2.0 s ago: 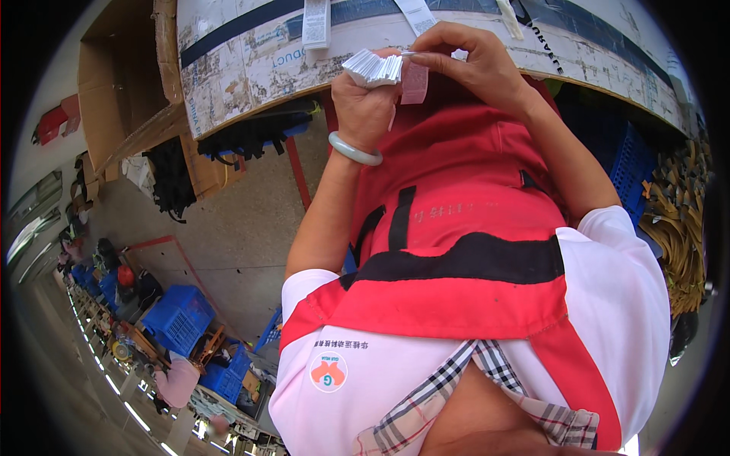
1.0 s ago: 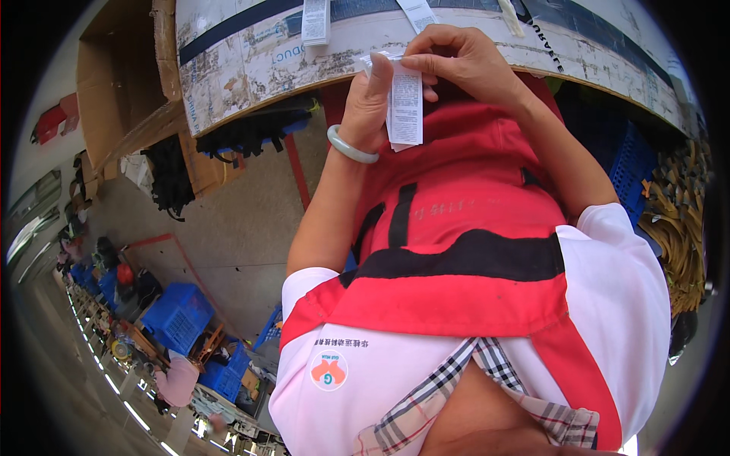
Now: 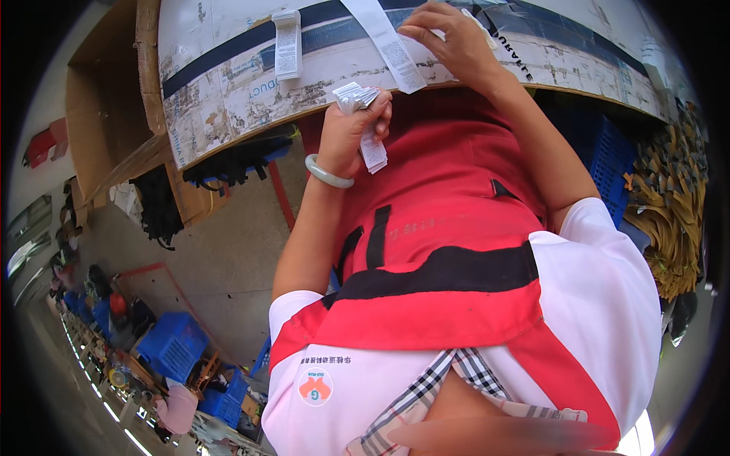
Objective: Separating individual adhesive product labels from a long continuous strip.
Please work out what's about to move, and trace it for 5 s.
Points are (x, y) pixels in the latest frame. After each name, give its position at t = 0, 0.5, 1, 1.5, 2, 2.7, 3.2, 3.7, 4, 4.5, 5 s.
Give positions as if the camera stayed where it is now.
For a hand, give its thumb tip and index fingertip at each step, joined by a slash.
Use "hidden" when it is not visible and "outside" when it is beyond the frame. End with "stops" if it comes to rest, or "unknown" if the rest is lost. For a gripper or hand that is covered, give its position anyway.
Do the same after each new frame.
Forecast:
bundle of folded white labels: (360, 109) (342, 81) (340, 91) (343, 101) (362, 109) (342, 84) (340, 92) (345, 95) (363, 116) (350, 92) (343, 96)
white printed label: hidden (367, 67) (378, 88) (397, 130) hidden hidden hidden hidden hidden hidden hidden
white printed label: hidden hidden hidden hidden hidden (375, 76) (380, 85) (389, 105) (382, 132) hidden hidden
white printed label: hidden hidden hidden hidden hidden hidden hidden hidden hidden (397, 68) (384, 95)
left hand: (384, 97)/(386, 98) (363, 69)/(354, 57) (372, 90)/(369, 74) (368, 84)/(378, 86) (377, 92)/(384, 80) (366, 79)/(360, 64) (372, 86)/(369, 75) (376, 90)/(376, 84) (374, 93)/(386, 89) (382, 92)/(376, 80) (371, 99)/(373, 83)
right hand: (409, 34)/(408, 26) (381, 60)/(378, 53) (391, 78)/(386, 71) (404, 104)/(405, 106) (387, 31)/(385, 23) (385, 63)/(379, 55) (388, 75)/(382, 70) (389, 85)/(388, 82) (383, 92)/(381, 92) (394, 53)/(392, 45) (391, 89)/(388, 81)

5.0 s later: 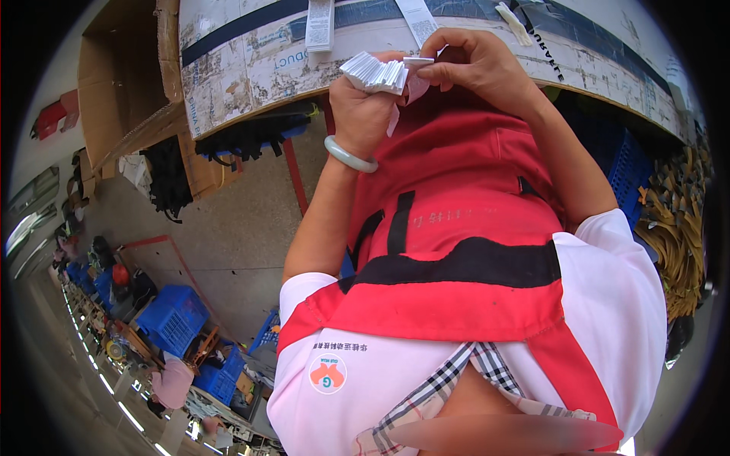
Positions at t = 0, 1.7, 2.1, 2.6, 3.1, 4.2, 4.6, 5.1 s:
bundle of folded white labels: (374, 74) (388, 83) (376, 65) (376, 73) (394, 96) (395, 42) (409, 50) (394, 61)
white printed label: hidden hidden (412, 72) (417, 88) (402, 115) hidden hidden hidden
left hand: (402, 80)/(405, 64) (421, 81)/(419, 72) (401, 68)/(402, 53) (403, 79)/(405, 61) (408, 76)/(418, 76) (415, 47)/(420, 34) (430, 59)/(432, 49) (423, 65)/(424, 59)
right hand: (425, 72)/(421, 64) (428, 19)/(427, 13) (428, 51)/(419, 46) (425, 66)/(420, 59) (412, 74)/(409, 72) (518, 25)/(520, 11) (467, 47)/(466, 39) (446, 31)/(445, 20)

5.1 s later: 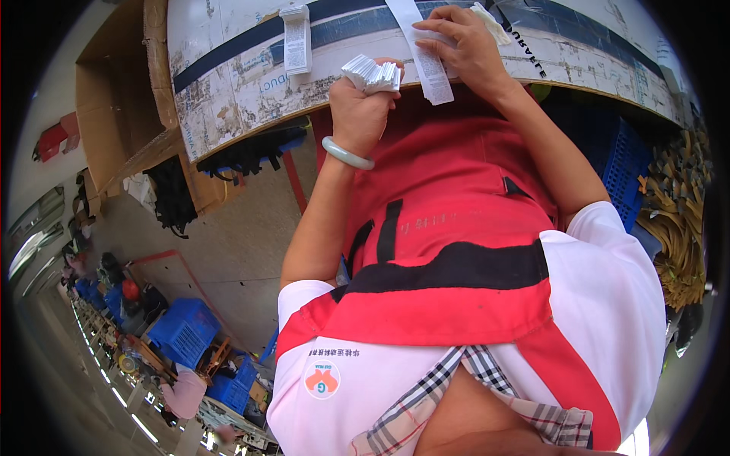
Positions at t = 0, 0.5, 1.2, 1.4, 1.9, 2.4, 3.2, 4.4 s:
bundle of folded white labels: (372, 75) (377, 78) (375, 85) (375, 90) (386, 108) (375, 80) (374, 87) (371, 82)
white printed label: hidden (413, 89) (416, 102) (423, 117) (397, 131) hidden hidden hidden
white printed label: hidden hidden hidden hidden hidden (410, 81) (414, 105) hidden
left hand: (400, 77)/(401, 71) (397, 85)/(397, 69) (402, 94)/(404, 78) (404, 91)/(406, 84) (399, 84)/(409, 84) (402, 80)/(398, 68) (403, 89)/(401, 78) (391, 90)/(392, 68)
right hand: (423, 39)/(421, 28) (424, 65)/(415, 54) (421, 80)/(419, 77) (422, 95)/(424, 97) (418, 55)/(410, 43) (418, 72)/(410, 63) (419, 80)/(417, 79) (414, 74)/(408, 65)

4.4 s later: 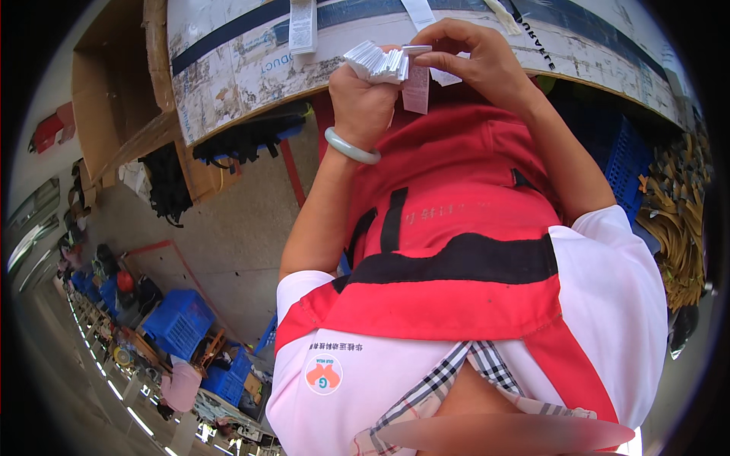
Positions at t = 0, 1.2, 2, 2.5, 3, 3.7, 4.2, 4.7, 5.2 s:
bundle of folded white labels: (378, 64) (389, 90) (373, 64) (375, 69) (391, 92) (373, 61) (369, 67) (387, 94) (383, 72)
white printed label: (416, 82) (402, 112) hidden hidden hidden hidden hidden hidden hidden
white printed label: hidden hidden (416, 73) (417, 80) (398, 113) hidden hidden hidden hidden
white printed label: hidden hidden hidden hidden hidden (409, 63) (409, 71) (409, 105) hidden
left hand: (398, 73)/(400, 50) (410, 72)/(417, 63) (400, 69)/(405, 56) (405, 71)/(404, 59) (410, 70)/(420, 68) (396, 64)/(395, 51) (401, 71)/(398, 52) (393, 60)/(411, 59) (412, 71)/(411, 64)
right hand: (422, 57)/(417, 48) (422, 39)/(410, 29) (426, 55)/(420, 47) (422, 62)/(420, 61) (415, 56)/(408, 51) (421, 48)/(412, 41) (421, 60)/(413, 53) (410, 72)/(409, 73) (424, 20)/(423, 13)

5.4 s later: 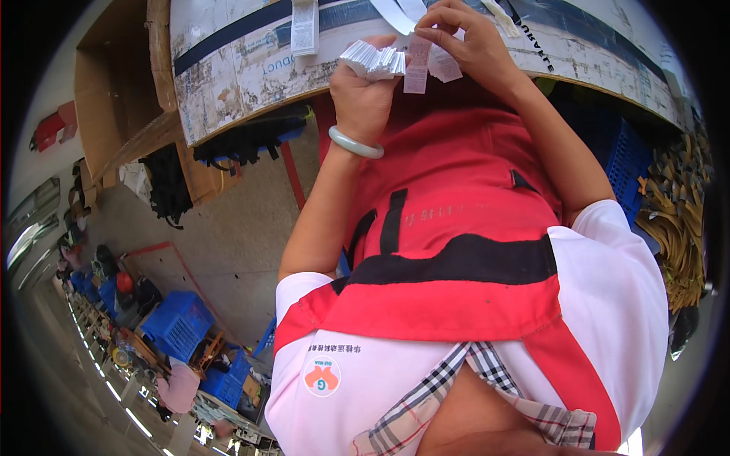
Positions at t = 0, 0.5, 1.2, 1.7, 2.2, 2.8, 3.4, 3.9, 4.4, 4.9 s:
bundle of folded white labels: (374, 60) (373, 68) (379, 82) (393, 84) (375, 58) (372, 64) (372, 67) (383, 91) (390, 110) (409, 118)
white printed label: (416, 51) (418, 70) (417, 114) hidden hidden hidden hidden hidden hidden hidden
white printed label: hidden hidden hidden hidden (413, 62) (413, 69) (413, 81) (408, 110) hidden hidden
left hand: (403, 65)/(398, 48) (398, 77)/(401, 56) (393, 60)/(406, 63) (421, 77)/(420, 73) (399, 64)/(397, 45) (401, 69)/(399, 52) (400, 73)/(400, 54) (386, 61)/(410, 71) (412, 90)/(415, 86) (438, 128)/(437, 125)
right hand: (426, 34)/(426, 29) (426, 60)/(419, 56) (419, 88)/(417, 91) (427, 16)/(426, 10) (423, 45)/(416, 34) (425, 55)/(418, 51) (429, 59)/(419, 52) (412, 77)/(411, 80) (411, 114)/(397, 78) (428, 118)/(422, 104)

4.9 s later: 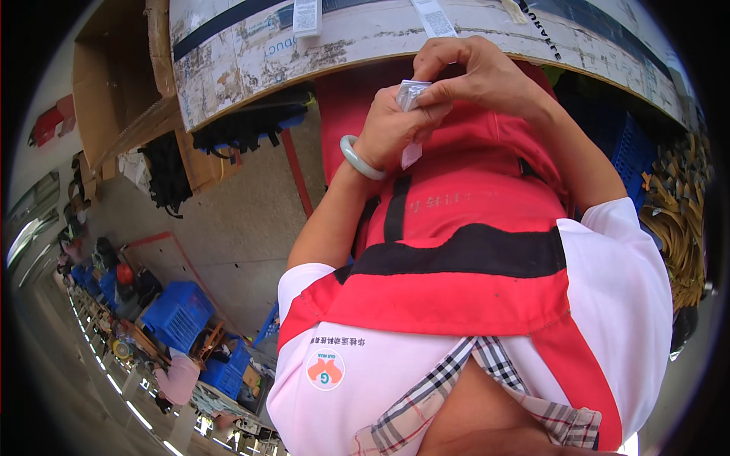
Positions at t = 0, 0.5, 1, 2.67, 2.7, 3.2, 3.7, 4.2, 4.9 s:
bundle of folded white labels: (412, 100) (411, 93) (394, 78) (377, 63) (381, 60) (390, 66) (379, 47) (374, 52) (395, 72)
white printed label: hidden hidden hidden hidden hidden hidden (419, 62) (418, 64) (415, 91)
left hand: (442, 111)/(440, 109) (441, 94)/(437, 92) (423, 73)/(422, 73) (402, 47)/(412, 53) (400, 45)/(415, 54) (418, 58)/(417, 51) (405, 54)/(403, 37) (402, 61)/(403, 41) (397, 43)/(423, 54)
right hand: (432, 101)/(425, 87) (434, 45)/(427, 31) outside (423, 58)/(419, 58) (420, 55)/(415, 55) (421, 2)/outside (427, 38)/(418, 32) (425, 42)/(419, 40) (417, 52)/(415, 51)

